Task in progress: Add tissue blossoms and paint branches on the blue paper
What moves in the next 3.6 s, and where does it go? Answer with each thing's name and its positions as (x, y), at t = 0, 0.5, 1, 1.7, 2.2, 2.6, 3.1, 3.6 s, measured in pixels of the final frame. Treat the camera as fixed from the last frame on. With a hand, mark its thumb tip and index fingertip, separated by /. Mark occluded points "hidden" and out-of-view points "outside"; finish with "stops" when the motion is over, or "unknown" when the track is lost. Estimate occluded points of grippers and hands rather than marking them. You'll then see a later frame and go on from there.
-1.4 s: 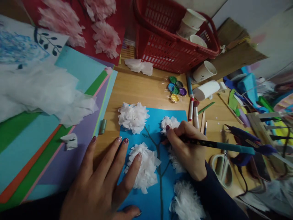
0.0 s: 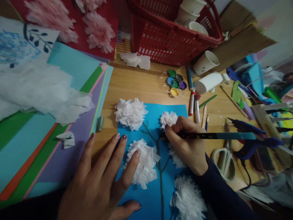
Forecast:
right hand: (166, 128)/(179, 139) (168, 121)/(179, 134) (167, 121)/(178, 134) (168, 120)/(180, 133) (167, 123)/(179, 135) (168, 127)/(182, 140) (168, 121)/(178, 133) (168, 125)/(180, 136)

